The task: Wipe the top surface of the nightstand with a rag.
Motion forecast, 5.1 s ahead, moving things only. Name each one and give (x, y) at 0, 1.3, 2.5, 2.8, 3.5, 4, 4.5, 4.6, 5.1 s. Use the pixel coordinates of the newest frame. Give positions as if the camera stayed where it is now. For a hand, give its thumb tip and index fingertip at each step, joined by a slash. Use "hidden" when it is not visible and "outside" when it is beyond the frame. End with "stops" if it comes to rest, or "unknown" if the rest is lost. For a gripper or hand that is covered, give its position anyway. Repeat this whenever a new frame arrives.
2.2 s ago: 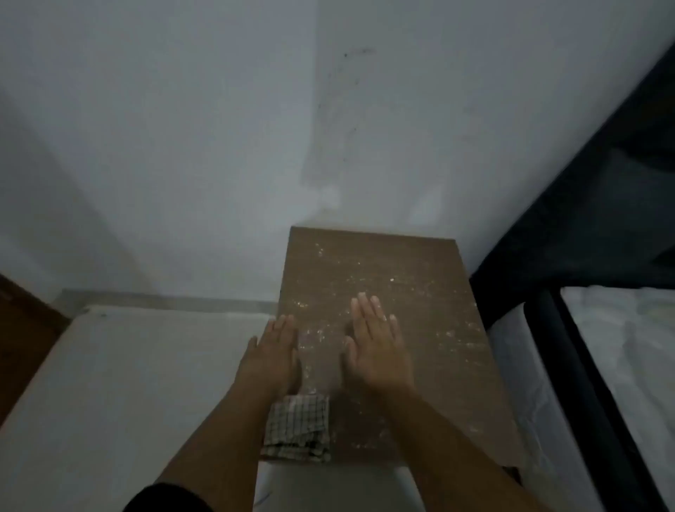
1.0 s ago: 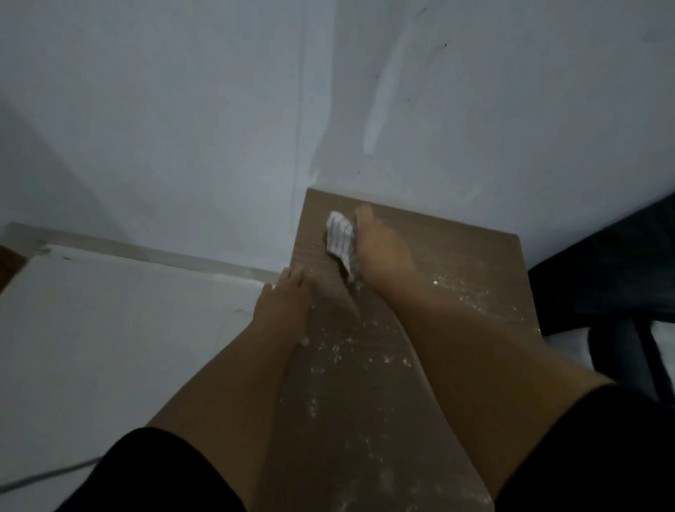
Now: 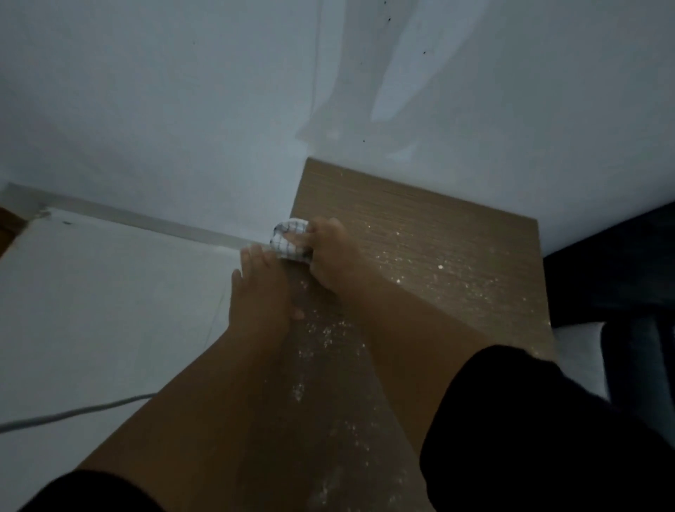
white checkered rag: (292, 240) (346, 180) (401, 186) (395, 189) (401, 343) (463, 214) (443, 204) (441, 219) (442, 347)
left hand: (303, 311)/(268, 247) (324, 334)/(313, 235) (355, 295)/(356, 232) (350, 291)/(356, 229) (352, 317)/(358, 271) (412, 307)/(410, 245) (403, 303)/(410, 239) (404, 302)/(411, 238) (409, 322)/(408, 259)
right hand: (301, 247)/(303, 239) (363, 183)/(351, 167) (413, 186)/(412, 180) (418, 191)/(404, 175) (421, 360)/(404, 341) (476, 225)/(464, 211) (459, 209)/(457, 202) (460, 230)/(447, 213) (468, 361)/(449, 341)

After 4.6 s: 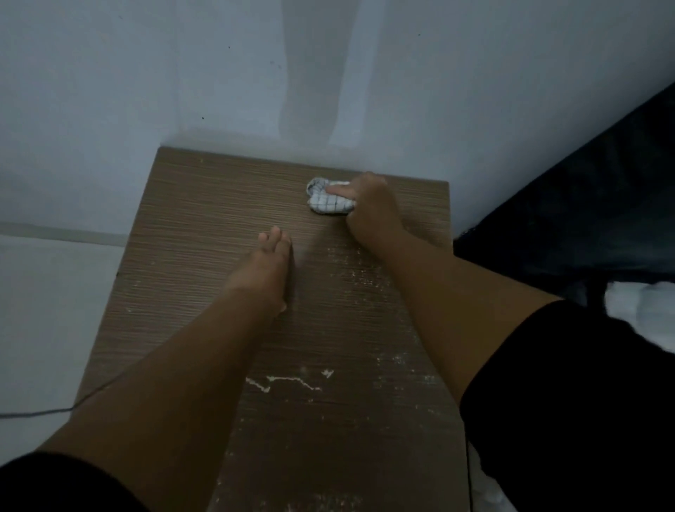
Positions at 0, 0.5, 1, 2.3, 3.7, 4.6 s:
white checkered rag: (330, 197) (326, 352) (392, 194) (379, 353) (424, 347) (306, 304)
left hand: (275, 304)/(283, 226) (278, 327)/(278, 252) (341, 308)/(340, 225) (343, 311)/(348, 257) (381, 315)/(388, 269) (179, 351)/(190, 304)
right hand: (350, 207)/(338, 189) (351, 364)/(329, 343) (421, 202)/(399, 181) (407, 352)/(383, 336) (443, 359)/(421, 328) (305, 324)/(312, 282)

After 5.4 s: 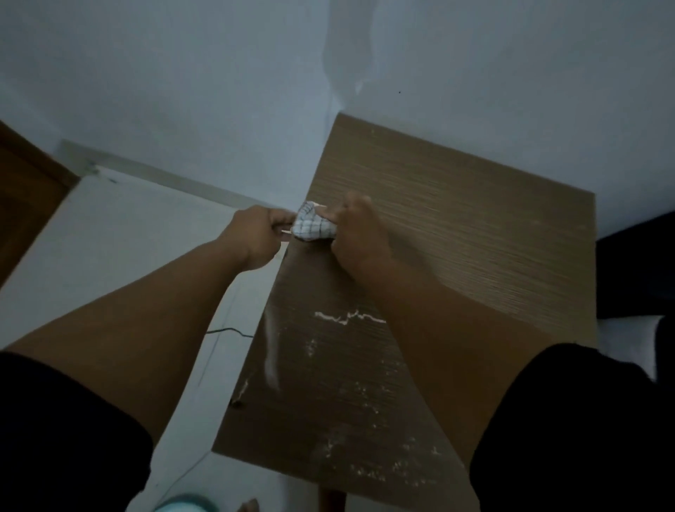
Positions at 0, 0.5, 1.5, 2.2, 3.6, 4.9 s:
white checkered rag: (313, 224) (259, 367) (356, 271) (300, 346) (373, 321) (440, 304)
left hand: (276, 230)/(299, 215) (273, 302)/(284, 271) (295, 354)/(320, 287) (255, 346)/(265, 323) (311, 388)/(339, 310) (368, 413)/(387, 323)
right hand: (336, 221)/(326, 197) (278, 364)/(259, 328) (374, 278)/(364, 246) (316, 344)/(323, 332) (394, 324)/(398, 309) (464, 306)/(459, 288)

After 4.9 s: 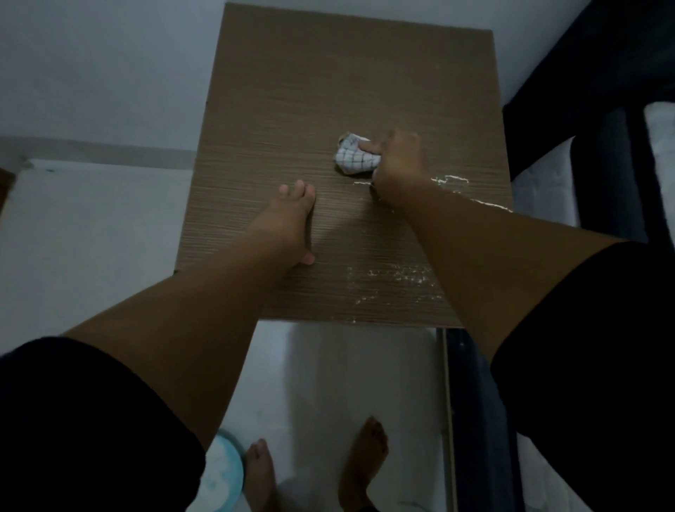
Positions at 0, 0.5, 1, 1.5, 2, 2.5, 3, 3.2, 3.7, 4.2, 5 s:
white checkered rag: (356, 155) (349, 305) (385, 243) (391, 147) (388, 205) (396, 300) (420, 247) (434, 179) (430, 198) (439, 331) (470, 173)
left hand: (307, 260)/(309, 181) (308, 265)/(305, 197) (360, 258)/(356, 193) (354, 255)/(359, 174) (350, 257)/(355, 175) (358, 258)/(362, 196) (387, 261)/(378, 196) (384, 265)/(378, 181) (378, 264)/(375, 180) (394, 289)/(378, 203) (436, 267)/(426, 185)
right hand: (375, 147)/(371, 136) (376, 303)/(349, 289) (412, 239)/(389, 216) (418, 156)/(396, 126) (411, 208)/(393, 193) (415, 318)/(399, 293) (439, 243)/(424, 229) (459, 183)/(443, 156) (444, 191)/(431, 189) (467, 358)/(449, 339) (491, 168)/(470, 153)

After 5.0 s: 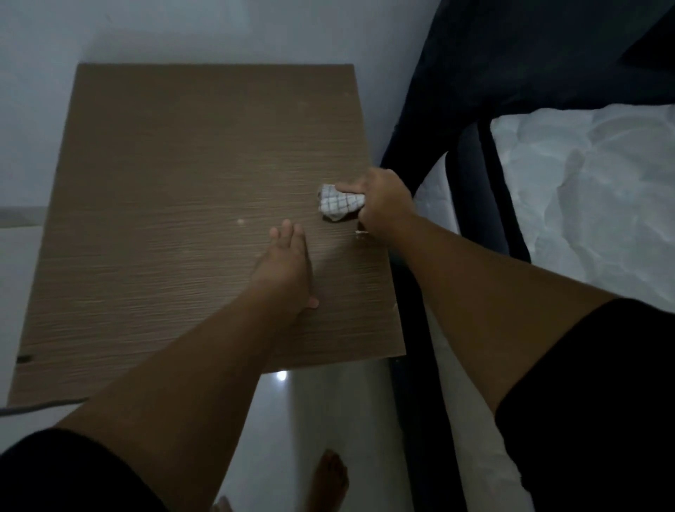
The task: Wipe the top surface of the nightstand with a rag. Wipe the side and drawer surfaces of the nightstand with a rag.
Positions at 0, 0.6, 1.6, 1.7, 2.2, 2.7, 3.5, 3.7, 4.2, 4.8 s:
white checkered rag: (341, 202) (357, 301) (378, 299) (373, 295) (370, 337) (308, 365) (68, 409) (33, 430) (53, 437) (65, 444)
brown wooden top drawer: hidden hidden (270, 369) (270, 369) (270, 369) (270, 369) (270, 369) (270, 369) (248, 383) (248, 397)
left hand: (312, 303)/(295, 221) (309, 306)/(290, 233) (324, 317)/(310, 265) (326, 311)/(312, 259) (309, 317)/(291, 275) (154, 367)/(157, 335) (5, 401)/(20, 374) (9, 406)/(23, 379) (32, 426)/(58, 390) (34, 436)/(55, 400)
right hand: (357, 196)/(339, 183) (381, 300)/(365, 290) (399, 306)/(375, 291) (392, 299)/(371, 287) (391, 340)/(363, 335) (334, 386)/(317, 353) (101, 413)/(63, 393) (64, 430)/(16, 414) (76, 437)/(13, 428) (41, 466)/(60, 421)

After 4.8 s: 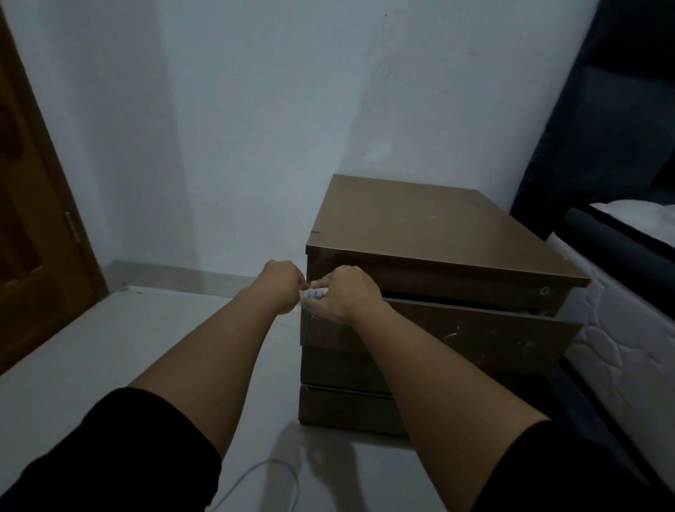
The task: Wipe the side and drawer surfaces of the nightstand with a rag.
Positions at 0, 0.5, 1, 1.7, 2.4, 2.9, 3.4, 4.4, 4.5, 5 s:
white checkered rag: (314, 295) (350, 296) (446, 306) (554, 317) (561, 317) (428, 290) (320, 278) (317, 320) (324, 302) (339, 285)
brown wooden top drawer: (438, 333) (439, 331) (423, 332) (420, 330) (422, 321) (429, 323) stops
left hand: (289, 290)/(301, 281) (306, 294)/(319, 283) (374, 307)/(394, 290) (426, 297)/(438, 297) (424, 291)/(429, 290) (322, 293)/(328, 280) (284, 289)/(312, 269) (287, 296)/(314, 268) (290, 295)/(317, 266) (305, 291)/(316, 277)
right hand: (304, 294)/(313, 282) (349, 290)/(352, 286) (448, 313)/(444, 299) (562, 321)/(555, 305) (554, 316)/(557, 304) (428, 299)/(427, 278) (323, 294)/(322, 278) (316, 336)/(316, 304) (320, 323)/(322, 294) (336, 306)/(336, 287)

